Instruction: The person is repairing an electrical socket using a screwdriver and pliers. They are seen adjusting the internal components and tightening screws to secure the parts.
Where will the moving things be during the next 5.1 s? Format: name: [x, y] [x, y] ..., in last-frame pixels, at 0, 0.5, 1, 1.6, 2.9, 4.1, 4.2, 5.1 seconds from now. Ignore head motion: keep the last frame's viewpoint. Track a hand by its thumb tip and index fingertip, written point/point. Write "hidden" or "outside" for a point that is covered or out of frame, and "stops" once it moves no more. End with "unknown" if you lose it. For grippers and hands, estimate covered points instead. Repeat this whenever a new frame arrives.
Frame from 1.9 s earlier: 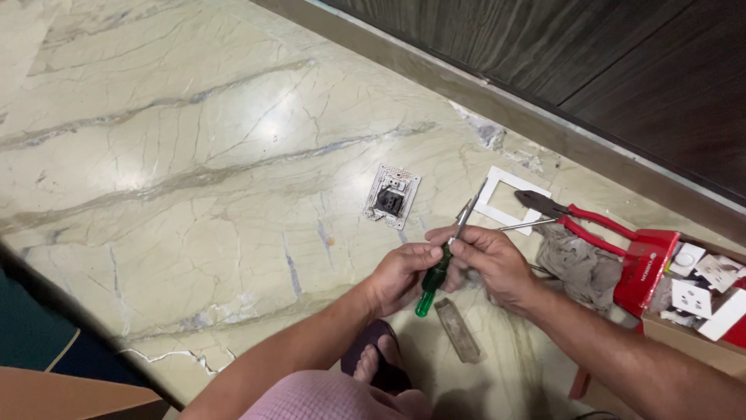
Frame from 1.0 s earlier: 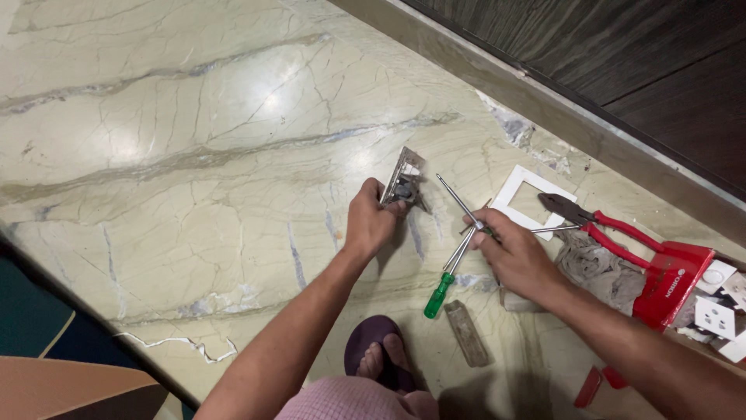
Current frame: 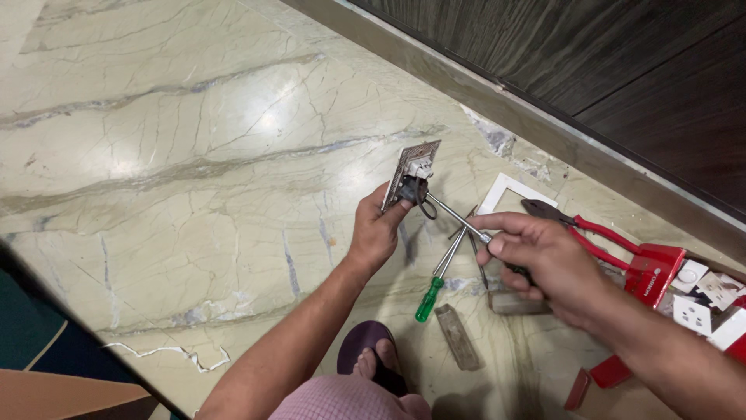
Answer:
white switch and socket plate: [411, 176] [417, 179] [430, 182] [425, 177] [422, 180] [427, 183] stops
dark green-handled screwdriver: [484, 237] [491, 239] [505, 243] [500, 232] [498, 236] [507, 214] [507, 213] [520, 203]
left hand: [410, 201]/[419, 189] [412, 201]/[417, 181] [418, 205]/[427, 190] [417, 204]/[423, 192] [413, 203]/[420, 190] [406, 221]/[434, 191] [406, 220]/[434, 190] [407, 215]/[431, 186]
right hand: [489, 244]/[470, 222] [502, 254]/[487, 239] [509, 262]/[501, 228] [511, 253]/[493, 227] [514, 249]/[495, 246] [520, 229]/[526, 219] [521, 227]/[525, 218] [509, 221]/[514, 214]

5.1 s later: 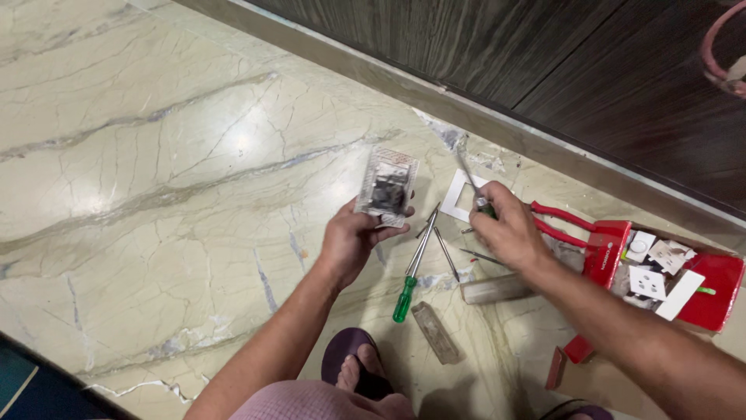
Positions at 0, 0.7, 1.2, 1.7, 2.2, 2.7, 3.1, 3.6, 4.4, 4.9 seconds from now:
white switch and socket plate: [387, 187] [452, 198] [433, 211] [401, 189] [452, 208] [455, 201] [429, 190] [421, 183] [415, 182] [433, 184]
dark green-handled screwdriver: [479, 196] [489, 196] [474, 202] [649, 249] [647, 273] [677, 276] [544, 237] [495, 225] [517, 199] [529, 178]
small white five-hole socket module: [647, 282] [647, 282] [647, 282] [647, 282] [657, 297] [641, 281] [500, 216] [452, 198] [458, 179] [465, 174]
left hand: [372, 220]/[393, 189] [420, 214]/[418, 188] [423, 230]/[420, 226] [394, 211]/[398, 207] [441, 230]/[443, 226] [447, 225]/[447, 220] [438, 218]/[434, 204] [431, 208]/[424, 190] [424, 206]/[417, 194] [431, 211]/[430, 205]
right hand: [471, 215]/[475, 208] [470, 209]/[463, 202] [453, 212]/[449, 213] [639, 257]/[641, 256] [642, 299]/[640, 277] [647, 292]/[642, 270] [504, 231]/[512, 222] [468, 211]/[470, 211] [480, 188]/[487, 190] [491, 173]/[498, 172]

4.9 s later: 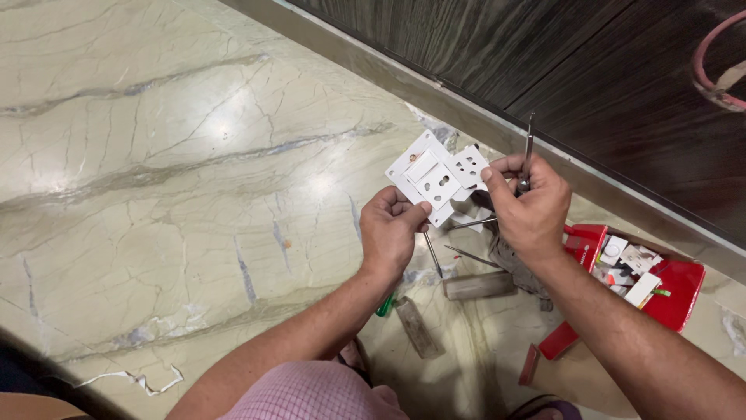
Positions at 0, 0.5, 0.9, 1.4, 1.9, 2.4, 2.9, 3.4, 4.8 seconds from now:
dark green-handled screwdriver: [525, 176] [520, 178] [520, 178] [509, 192] [514, 175] [508, 182] [505, 186] [501, 188] [644, 278]
small white five-hole socket module: [469, 167] [468, 170] [466, 171] [465, 178] [472, 193] [464, 198] [462, 200] [461, 202] [613, 295]
left hand: [426, 204]/[425, 198] [427, 209]/[426, 206] [424, 207]/[421, 206] [417, 201]/[413, 198] [400, 191]/[402, 195] [407, 194]/[408, 199] [414, 200]/[412, 205] [414, 203]/[411, 208] [402, 206]/[414, 207]
right hand: [489, 169]/[495, 169] [485, 173]/[491, 172] [485, 174]/[490, 174] [482, 183]/[484, 181] [484, 174]/[485, 174] [479, 182]/[481, 184] [477, 183]/[480, 185] [474, 187]/[476, 189] [622, 285]/[620, 283]

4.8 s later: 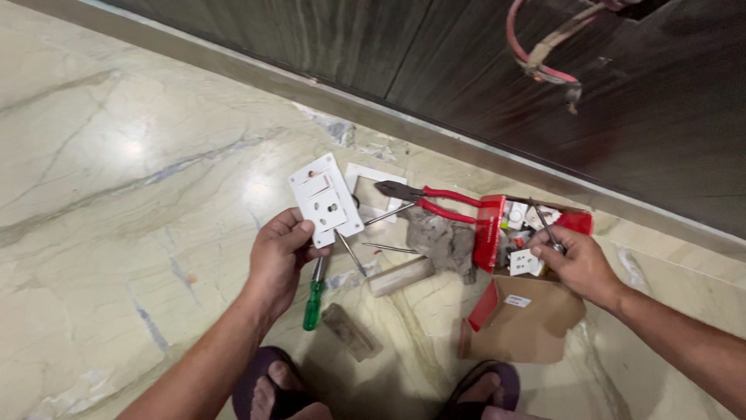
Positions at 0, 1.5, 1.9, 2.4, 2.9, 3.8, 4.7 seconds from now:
white switch and socket plate: [325, 201] [371, 239] [371, 238] [372, 248] [354, 254] [310, 235] [317, 237]
dark green-handled screwdriver: [551, 238] [419, 230] [436, 249] [441, 229] [427, 232] [422, 281] [410, 266]
left hand: [308, 221]/[322, 219] [355, 219]/[397, 225] [357, 232]/[387, 209] [352, 249]/[401, 231] [335, 257]/[391, 233] [291, 235]/[342, 199] [305, 235]/[345, 205]
right hand: [535, 248]/[534, 247] [390, 260]/[385, 231] [400, 262]/[392, 231] [421, 228]/[408, 242] [409, 241]/[394, 240] [435, 305]/[409, 273] [411, 285]/[397, 255]

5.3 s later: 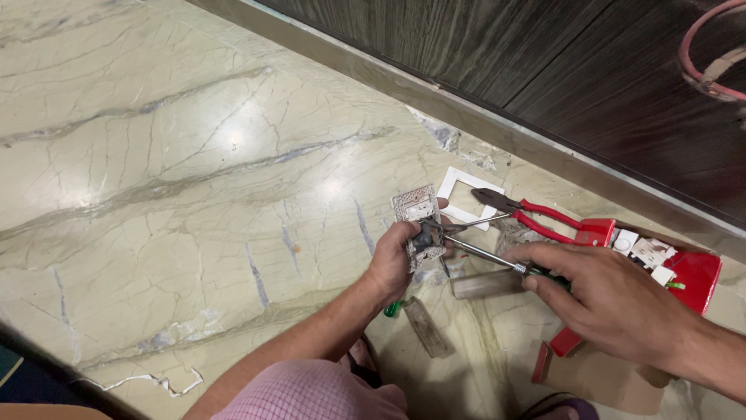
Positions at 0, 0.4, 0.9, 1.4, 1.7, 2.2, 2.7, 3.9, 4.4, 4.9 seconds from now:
white switch and socket plate: [421, 226] [420, 228] [427, 226] [426, 225] [425, 225] [445, 190] [490, 189] [417, 208] [491, 230] [479, 234]
dark green-handled screwdriver: [519, 268] [514, 267] [518, 268] [516, 257] [515, 251] [552, 213] [514, 219] [514, 214] [607, 256] [625, 223]
left hand: [413, 227]/[444, 205] [415, 232]/[447, 205] [421, 241]/[449, 208] [423, 235]/[450, 210] [421, 231]/[450, 210] [456, 219]/[452, 174] [502, 265]/[473, 151] [390, 201]/[434, 185] [462, 218]/[514, 209] [451, 226]/[506, 205]
right hand: [521, 285]/[508, 256] [521, 287]/[503, 258] [530, 270]/[505, 246] [534, 273]/[525, 255] [529, 269]/[527, 245] [575, 230]/[558, 205] [527, 232]/[513, 216] [532, 214]/[526, 193] [661, 254]/[660, 238] outside/[707, 205]

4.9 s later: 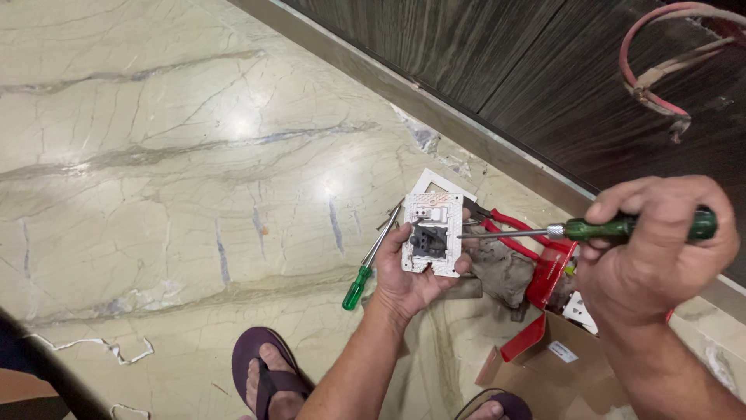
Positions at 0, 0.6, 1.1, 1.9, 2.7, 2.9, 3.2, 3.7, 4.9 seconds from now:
white switch and socket plate: [432, 234] [430, 232] [426, 219] [412, 238] [407, 209] [411, 209] [416, 210] [410, 207] [389, 198]
dark green-handled screwdriver: [555, 232] [502, 237] [480, 245] [499, 271] [496, 254] [486, 244] [480, 241] [465, 242] [451, 241]
left hand: [405, 222]/[464, 210] [403, 220]/[461, 208] [403, 224]/[447, 215] [392, 225]/[411, 229] [396, 216]/[414, 198] [400, 218]/[417, 204] [406, 219]/[423, 207] [405, 220]/[420, 219] [383, 210]/[391, 203]
right hand: [669, 195]/[632, 223] [576, 219]/[562, 223] [533, 274]/[537, 249] [582, 291]/[576, 272] [563, 259]/[568, 255] [544, 249]/[547, 244] [523, 245]/[533, 246] [492, 245]/[502, 238] [467, 254]/[464, 235]

